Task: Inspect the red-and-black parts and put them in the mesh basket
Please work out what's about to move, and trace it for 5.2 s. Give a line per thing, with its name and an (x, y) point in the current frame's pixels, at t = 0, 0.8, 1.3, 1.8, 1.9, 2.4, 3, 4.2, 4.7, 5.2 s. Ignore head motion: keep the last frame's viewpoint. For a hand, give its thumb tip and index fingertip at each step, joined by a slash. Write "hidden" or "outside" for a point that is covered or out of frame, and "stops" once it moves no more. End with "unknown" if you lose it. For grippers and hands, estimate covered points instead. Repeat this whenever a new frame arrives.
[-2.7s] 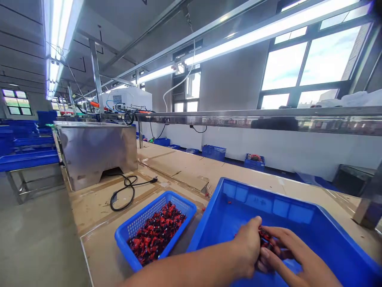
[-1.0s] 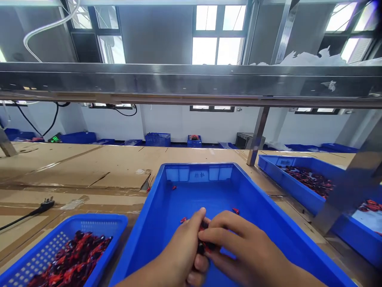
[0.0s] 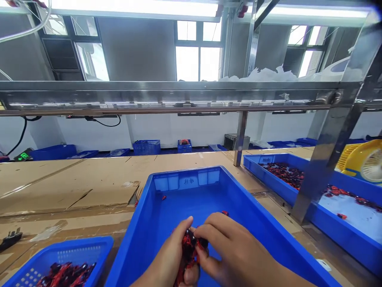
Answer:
handful of red-and-black parts: (188, 249) (186, 246) (184, 245) (188, 250) (187, 249) (185, 250) (191, 254) (194, 270) (201, 266) (183, 242)
bunch of red-and-black parts: hidden hidden (217, 235) (221, 240) (222, 241) (227, 247) (223, 224) (218, 254) (224, 233) (235, 214)
left hand: (190, 218)/(198, 256) (186, 208)/(193, 230) (181, 208)/(192, 229) (184, 214)/(190, 238) (182, 213)/(189, 238) (180, 212)/(190, 236) (180, 216)/(201, 244) (182, 215)/(208, 264) (205, 261)/(208, 246) (205, 225)/(197, 222)
right hand: (204, 243)/(193, 241) (195, 251)/(194, 243) (196, 231)/(200, 244) (196, 258)/(190, 247) (197, 259)/(190, 248) (202, 248)/(197, 238) (204, 227)/(200, 226) (191, 259)/(189, 251) (209, 209)/(212, 233) (209, 217)/(205, 205)

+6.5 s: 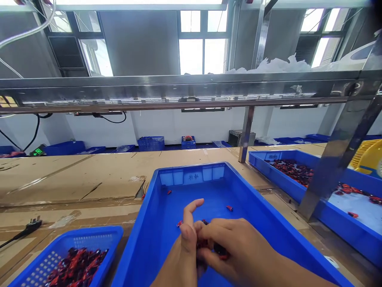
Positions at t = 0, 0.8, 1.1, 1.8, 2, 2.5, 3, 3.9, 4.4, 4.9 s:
handful of red-and-black parts: (201, 249) (189, 251) (191, 248) (195, 235) (190, 241) (189, 226) (188, 231) hidden hidden hidden
bunch of red-and-black parts: (221, 250) (235, 212) (220, 241) (222, 232) (226, 230) (225, 233) (225, 227) (214, 240) (206, 248) (215, 252)
left hand: (181, 218)/(201, 204) (198, 238)/(202, 219) (191, 209)/(201, 216) (202, 219)/(203, 209) (196, 203)/(203, 214) (186, 201)/(195, 210) (184, 201)/(202, 200) (237, 264)/(241, 277) (238, 268)/outside (217, 233)/(219, 243)
right hand: (204, 252)/(196, 248) (226, 189)/(226, 201) (195, 254)/(196, 247) (208, 207)/(210, 228) (211, 203)/(215, 234) (213, 210)/(211, 236) (214, 205)/(212, 232) unknown

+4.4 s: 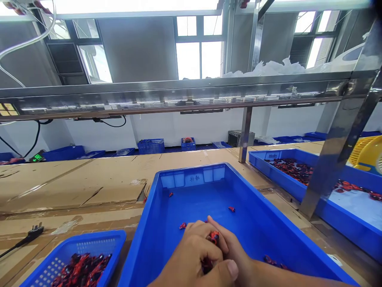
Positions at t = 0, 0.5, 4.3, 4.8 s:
bunch of red-and-black parts: (210, 249) (218, 252) hidden hidden
left hand: (242, 267)/(220, 286) (220, 233)/(223, 243) (202, 198)/(208, 214) (205, 193)/(206, 211)
right hand: (207, 209)/(198, 235) (200, 223)/(202, 242) (217, 232)/(208, 226) (223, 213)/(217, 208)

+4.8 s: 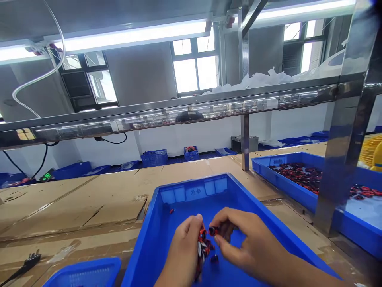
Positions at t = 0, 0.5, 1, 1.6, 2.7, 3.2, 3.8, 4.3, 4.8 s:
handful of red-and-black parts: (202, 249) (202, 254) (202, 259) (201, 263) (207, 274) (204, 277) (205, 270) (212, 273) (204, 275)
bunch of red-and-black parts: (213, 231) (218, 233) (218, 224) (215, 242) (222, 226) (221, 214) (237, 229) (239, 264) (238, 246)
left hand: (201, 214)/(205, 235) (198, 210)/(208, 240) (205, 213)/(212, 246) (197, 209)/(214, 248) (213, 217)/(221, 253) (215, 224)/(219, 247) (206, 214)/(222, 235) (202, 219)/(221, 229) (200, 215)/(218, 261)
right hand: (221, 238)/(214, 233) (222, 240)/(213, 232) (221, 232)/(212, 222) (222, 250)/(212, 238) (221, 233)/(214, 219) (222, 219)/(219, 202) (217, 233)/(219, 232) (221, 278)/(207, 266) (218, 244)/(206, 241)

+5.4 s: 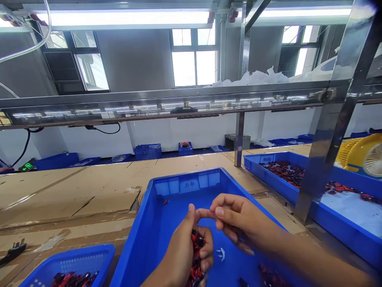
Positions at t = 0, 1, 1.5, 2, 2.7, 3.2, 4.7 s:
handful of red-and-black parts: (196, 257) (204, 257) (208, 255) (196, 262) (187, 250) (192, 263) (211, 230)
bunch of red-and-black parts: hidden hidden (226, 255) (224, 232) (231, 228) hidden (225, 211)
left hand: (194, 202)/(217, 215) (180, 231)/(218, 218) (191, 224)/(215, 210) (185, 200)/(214, 217) (179, 197)/(201, 208) (179, 207)/(200, 216) (223, 223)/(227, 237)
right hand: (214, 209)/(213, 213) (205, 267)/(210, 255) (206, 264)/(204, 256) (214, 236)/(213, 232) (215, 202)/(211, 221) outside/(185, 252) (217, 194)/(215, 205)

